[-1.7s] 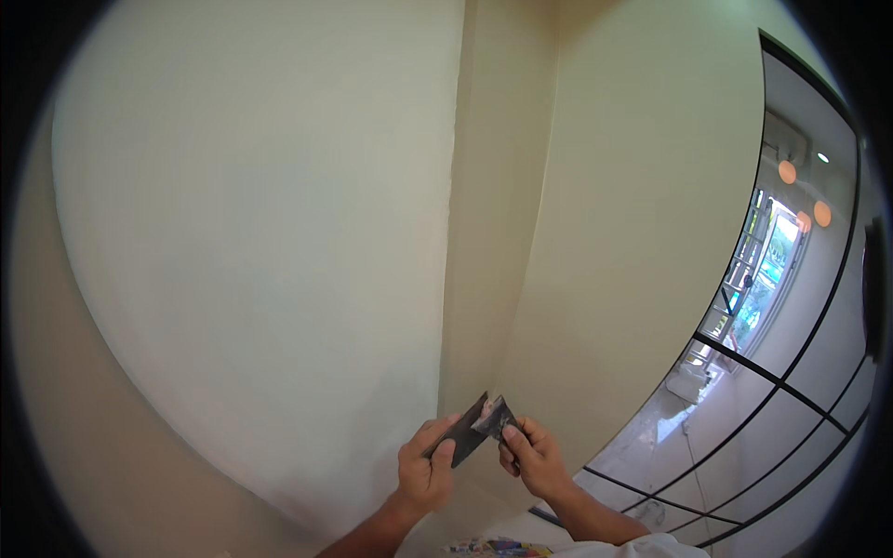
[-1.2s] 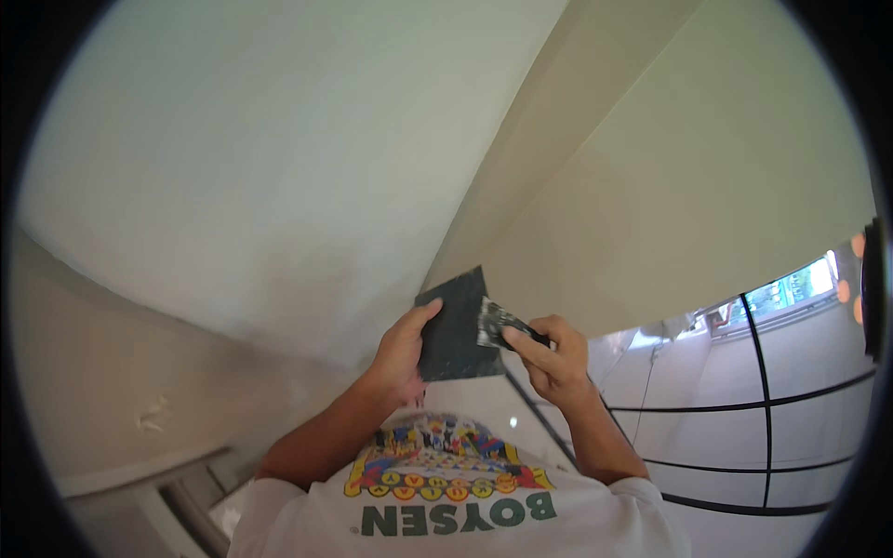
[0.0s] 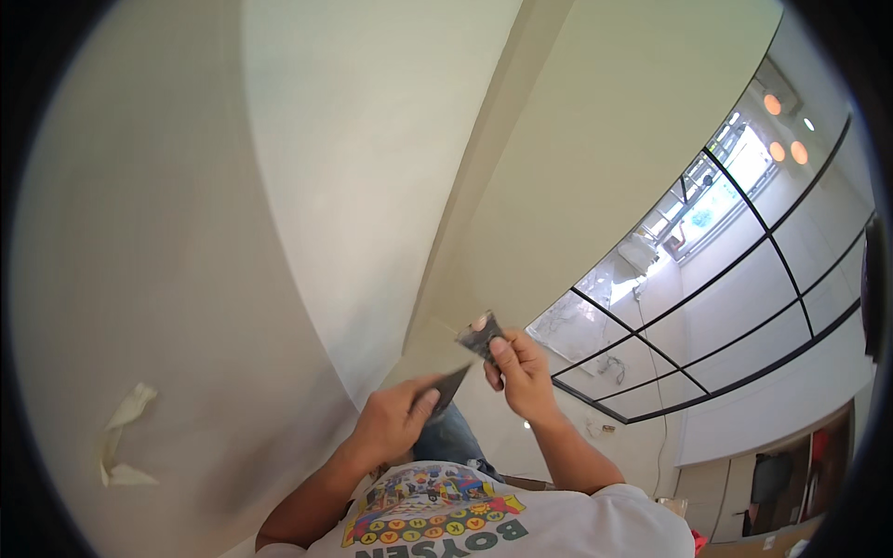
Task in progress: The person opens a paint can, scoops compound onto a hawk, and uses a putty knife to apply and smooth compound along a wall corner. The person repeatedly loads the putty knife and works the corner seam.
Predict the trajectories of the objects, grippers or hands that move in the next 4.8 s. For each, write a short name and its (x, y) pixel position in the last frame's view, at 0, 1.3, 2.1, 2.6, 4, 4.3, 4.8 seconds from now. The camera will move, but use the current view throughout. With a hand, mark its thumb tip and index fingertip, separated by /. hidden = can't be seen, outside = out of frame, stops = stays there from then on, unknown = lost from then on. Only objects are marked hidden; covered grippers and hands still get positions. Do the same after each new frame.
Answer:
wide dark rectangular scraper plate: (444, 389) (402, 346) (406, 328) (410, 331) (411, 337) stops
small putty knife: (483, 338) (531, 322) (539, 137) (512, 111) (517, 93) (517, 94) (532, 88)
left hand: (426, 377)/(429, 365) (389, 322)/(396, 317) (399, 313)/(405, 304) (405, 319)/(411, 305) (404, 330)/(409, 309) stops
right hand: (492, 346)/(480, 345) (543, 329)/(527, 322) (537, 144)/(543, 163) (511, 114)/(536, 132) (515, 96)/(537, 113) (514, 93)/(535, 111) (531, 86)/(544, 111)

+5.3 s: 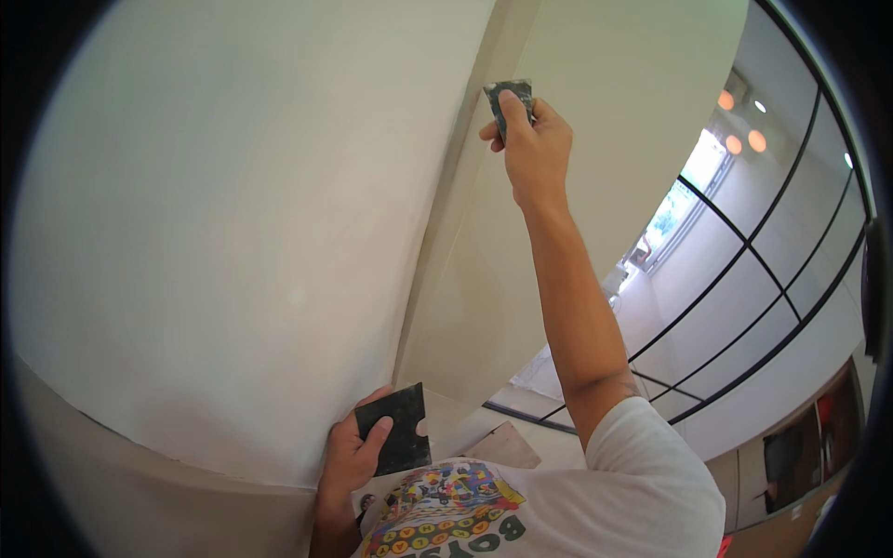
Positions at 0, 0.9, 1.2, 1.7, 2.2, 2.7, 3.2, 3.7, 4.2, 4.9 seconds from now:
wide dark rectangular scraper plate: (395, 430) (396, 430) (396, 429) (398, 411) (402, 398) (392, 411) (397, 407) (422, 373) (461, 377) (444, 427)
small putty knife: (511, 103) (501, 116) (492, 143) (453, 359) (477, 215) (462, 135) (559, 80) (491, 320) (478, 355) (489, 402)
left hand: (388, 419)/(388, 393) (386, 415)/(383, 388) (386, 413)/(382, 383) (366, 387)/(388, 377) (361, 371)/(384, 358) (356, 385)/(373, 372) (369, 376)/(387, 365) (395, 344)/(408, 340) (450, 360)/(445, 358) (424, 397)/(437, 399)
right hand: (508, 94)/(497, 115) (497, 118)/(492, 139) (486, 143)/(489, 164) (453, 347)/(480, 376) (479, 243)/(480, 224) (461, 162)/(468, 135) (560, 101)/(557, 119) (497, 330)/(493, 323) (505, 374)/(489, 354) (491, 396)/(508, 408)

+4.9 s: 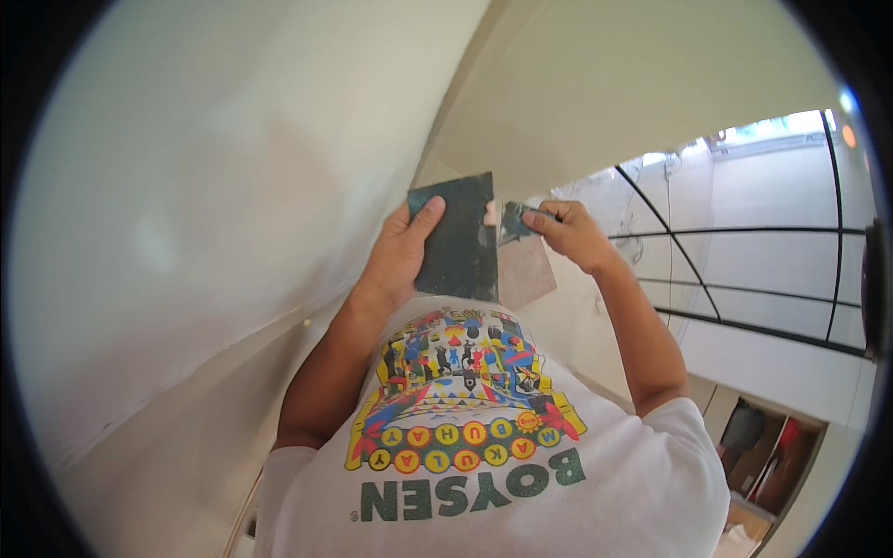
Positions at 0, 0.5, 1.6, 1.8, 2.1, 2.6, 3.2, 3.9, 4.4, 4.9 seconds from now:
wide dark rectangular scraper plate: (455, 239) (450, 260) (440, 251) (444, 253) (443, 254) (441, 256) (438, 257) (439, 258) (434, 258) (427, 244)
small putty knife: (519, 220) (510, 240) (453, 167) (447, 161) (443, 158) (443, 160) (449, 166) (438, 161) (436, 166) (443, 242)
left hand: (437, 195)/(454, 200) (438, 230)/(440, 231) (438, 237)/(438, 240) (441, 239)/(441, 241) (442, 242)/(441, 241) (440, 244)/(439, 242) (437, 247)/(435, 246) (437, 246)/(436, 244) (434, 246)/(433, 245) (417, 230)/(429, 229)
right hand: (524, 214)/(539, 234) (514, 235)/(530, 251) (454, 171)/(461, 175) (447, 166)/(455, 164) (444, 163)/(453, 162) (444, 163)/(453, 163) (448, 168)/(455, 173) (434, 162)/(433, 170) (433, 167)/(434, 176) (444, 237)/(457, 247)

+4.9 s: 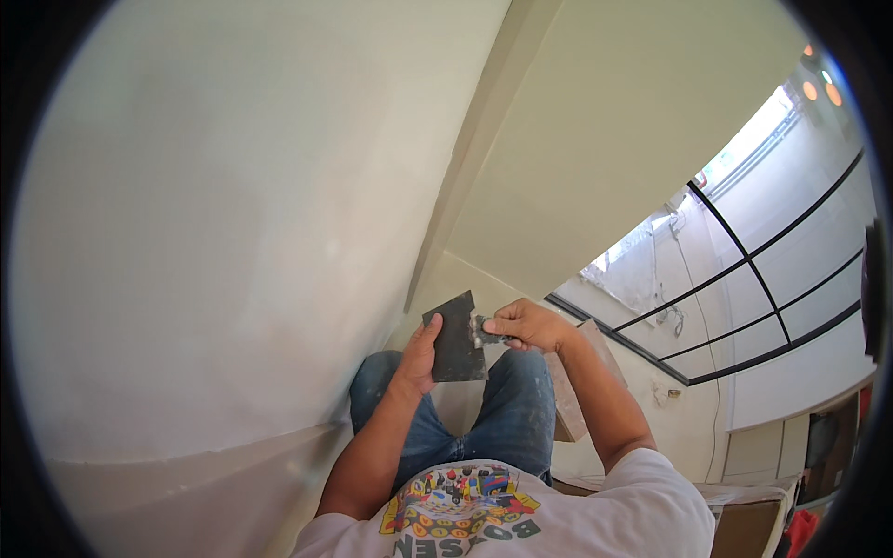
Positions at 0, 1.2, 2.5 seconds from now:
wide dark rectangular scraper plate: (455, 339) (442, 349) (432, 365)
small putty knife: (484, 331) (466, 329) (460, 233)
left hand: (436, 315)/(456, 313) (424, 322)/(448, 324) (419, 342)/(439, 344)
right hand: (488, 319)/(508, 336) (481, 302)/(498, 320) (459, 233)/(458, 254)

